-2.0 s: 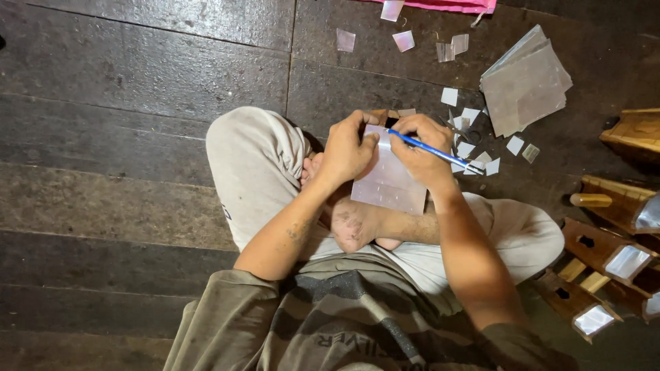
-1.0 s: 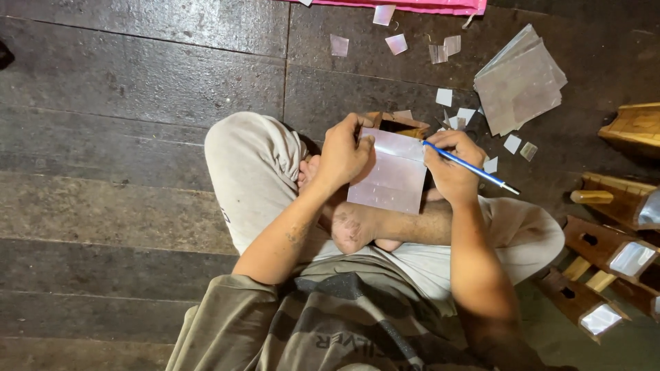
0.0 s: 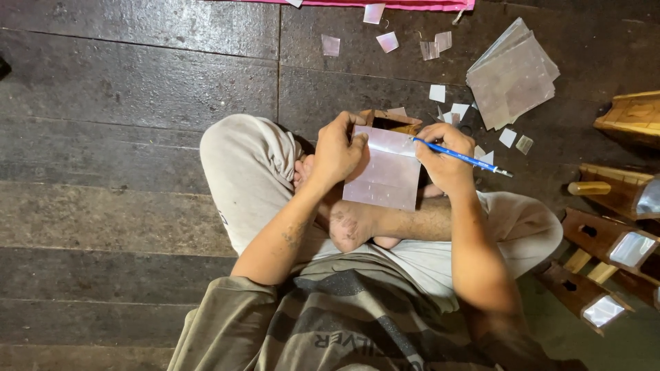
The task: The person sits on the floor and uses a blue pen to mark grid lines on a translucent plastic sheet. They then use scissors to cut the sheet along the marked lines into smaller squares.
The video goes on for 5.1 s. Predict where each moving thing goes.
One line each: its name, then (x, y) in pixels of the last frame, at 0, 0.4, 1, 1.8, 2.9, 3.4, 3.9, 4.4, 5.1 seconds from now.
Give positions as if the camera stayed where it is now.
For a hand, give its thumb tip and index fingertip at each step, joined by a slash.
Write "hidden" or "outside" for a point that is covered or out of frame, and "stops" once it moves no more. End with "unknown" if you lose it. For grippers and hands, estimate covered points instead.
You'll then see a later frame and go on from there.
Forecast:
translucent plastic sheet with grid lines: (383, 168) (383, 170) (387, 162) (450, 181) (412, 176) (402, 174) stops
blue pen: (461, 157) (464, 156) (493, 204) (518, 250) (486, 192) (464, 180) (459, 174) (462, 173) (464, 173)
wooden box with peg: (390, 121) (390, 121) (369, 131) (395, 152) (412, 128) stops
left hand: (363, 136)/(361, 124) (365, 135)/(362, 121) (357, 135)/(355, 120) (386, 136)/(384, 122) (379, 130)/(388, 125) (375, 143)/(379, 124) (380, 143)/(380, 128) stops
right hand: (416, 139)/(425, 144) (416, 139)/(424, 141) (474, 169)/(462, 164) (472, 201)/(524, 186) (440, 175)/(461, 144) (429, 167)/(443, 139) (427, 161)/(434, 145) (428, 156)/(436, 141) (426, 154)/(433, 143)

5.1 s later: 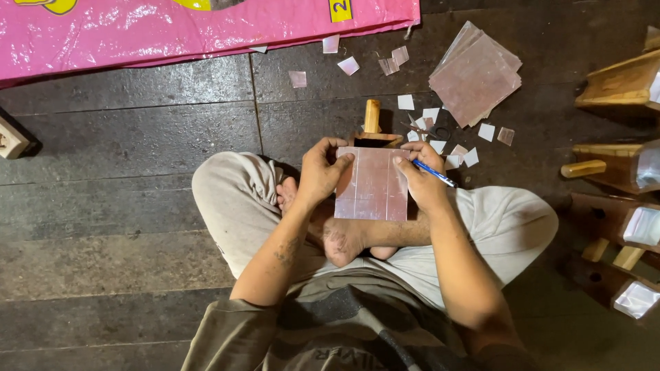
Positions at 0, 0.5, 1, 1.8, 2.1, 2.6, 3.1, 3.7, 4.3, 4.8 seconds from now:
blue pen: (433, 172) (421, 184) (426, 177) (426, 176) (427, 173) (426, 174) (457, 173) (394, 170) (396, 160) (394, 161)
right hand: (394, 160)/(399, 149) (396, 161)/(405, 148) (398, 159)/(402, 148) (397, 157)/(403, 146) (395, 159)/(401, 147) (397, 159)/(403, 147) (441, 142)/(437, 131) (360, 152)/(369, 154) (357, 146)/(367, 150) (354, 149)/(366, 152)

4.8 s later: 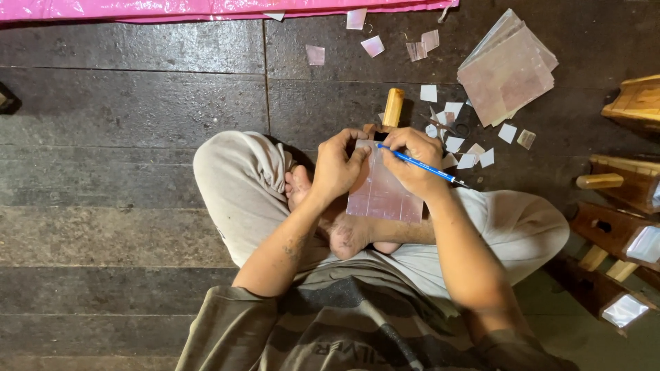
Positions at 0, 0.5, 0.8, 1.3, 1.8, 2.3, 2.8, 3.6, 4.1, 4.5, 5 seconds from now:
blue pen: (421, 165) (459, 177) (464, 178) (467, 176) (468, 175) (468, 175) (470, 174) (489, 202) (463, 212) (462, 206) (461, 204)
right hand: (379, 146)/(391, 152) (414, 151)/(427, 159) (424, 152)/(436, 160) (426, 150)/(436, 159) (426, 150)/(437, 158) (423, 150)/(435, 158) (424, 151)/(435, 158) (457, 165)/(458, 160) (429, 184)/(433, 168) (425, 180)/(428, 171) (426, 180)/(429, 171)

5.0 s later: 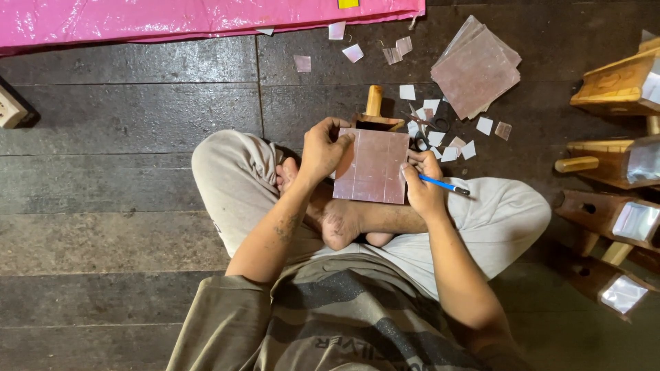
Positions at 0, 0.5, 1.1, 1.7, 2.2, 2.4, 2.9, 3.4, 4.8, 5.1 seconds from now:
translucent plastic sheet with grid lines: (371, 166) (386, 161) (423, 174) (403, 168) (382, 166) stops
blue pen: (441, 183) (455, 214) (498, 208) (468, 160) (438, 139) (430, 126) stops
left hand: (350, 135)/(348, 127) (347, 144)/(342, 136) (362, 127)/(356, 122) (356, 145)/(352, 133) (351, 141)/(349, 127) (352, 143)/(350, 121) (351, 136)/(349, 124) stops
right hand: (406, 163)/(409, 155) (441, 190)/(421, 160) (458, 174)/(461, 169) (431, 154)/(436, 155) (407, 148)/(412, 142) (399, 140)/(412, 125) (400, 140)/(407, 127) stops

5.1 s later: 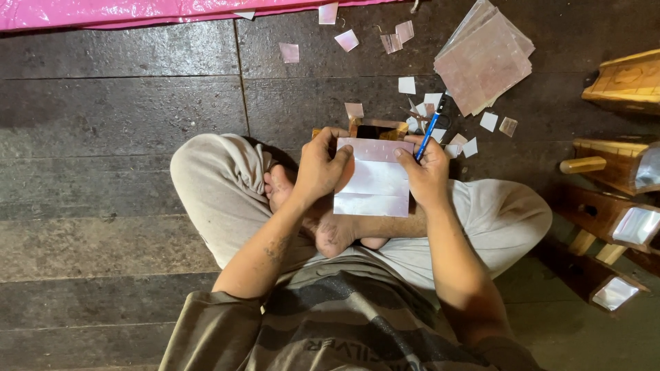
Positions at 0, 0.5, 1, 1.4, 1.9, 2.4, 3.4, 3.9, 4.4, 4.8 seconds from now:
blue pen: (430, 129) (430, 128) (431, 127) (433, 125) (491, 146) (467, 160) (400, 158) (399, 160) (401, 158) (435, 169)
right hand: (396, 150)/(405, 137) (397, 150)/(404, 136) (402, 152)/(405, 138) (403, 150)/(407, 138) (469, 142)/(448, 135) (423, 133)/(439, 142) (357, 141)/(368, 147) (356, 143)/(367, 149) (357, 143)/(366, 149) (391, 147)/(402, 154)

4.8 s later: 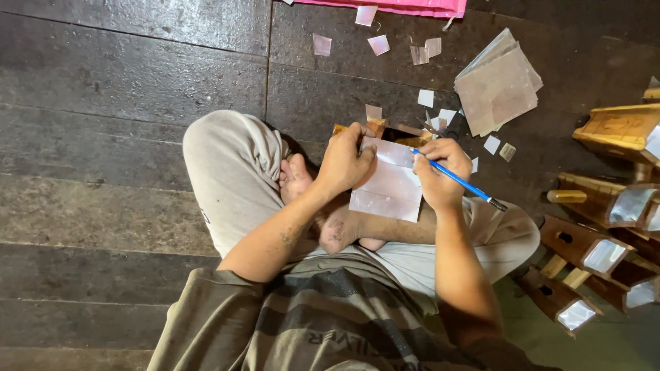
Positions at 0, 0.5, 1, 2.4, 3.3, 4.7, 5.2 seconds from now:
translucent plastic sheet with grid lines: (389, 179) (389, 180) (390, 180) (395, 176) (371, 170) (385, 182) (422, 181)
blue pen: (459, 179) (463, 181) (463, 182) (423, 217) hidden hidden hidden
black-handled scissors: (436, 130) (436, 130) (436, 130) (436, 130) (438, 124) (385, 337) (420, 255)
left hand: (373, 149)/(373, 137) (374, 150)/(373, 138) (373, 149)/(373, 137) (372, 146)/(375, 134) (323, 192)/(308, 180) (361, 228)/(347, 180) (379, 227)/(350, 167)
right hand: (419, 152)/(428, 160) (428, 156)/(436, 163) (427, 156)/(435, 162) (429, 185)/(427, 179) (430, 146)/(442, 122) (386, 337)/(374, 319) (402, 275)/(411, 236)

